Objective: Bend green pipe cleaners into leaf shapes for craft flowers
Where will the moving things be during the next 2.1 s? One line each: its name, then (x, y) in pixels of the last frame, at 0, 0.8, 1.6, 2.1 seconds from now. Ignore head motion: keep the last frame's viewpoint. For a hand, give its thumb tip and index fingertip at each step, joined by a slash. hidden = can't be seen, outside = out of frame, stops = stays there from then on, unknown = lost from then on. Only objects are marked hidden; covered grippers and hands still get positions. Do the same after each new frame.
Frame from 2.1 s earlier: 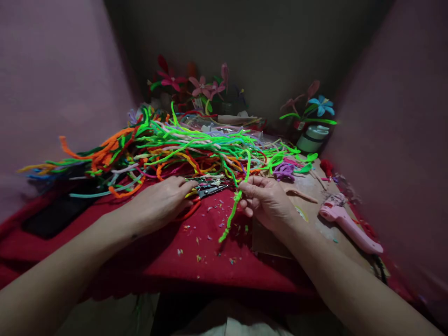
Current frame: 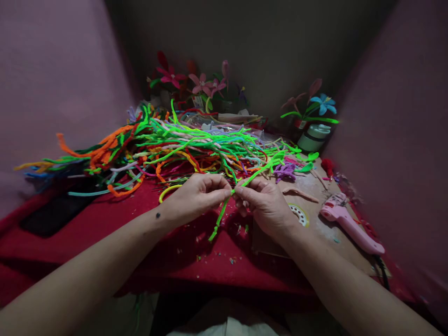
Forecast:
left hand: (233, 192)/(230, 200) (234, 198)/(225, 207) (203, 197)/(201, 198) (171, 204)/(176, 200)

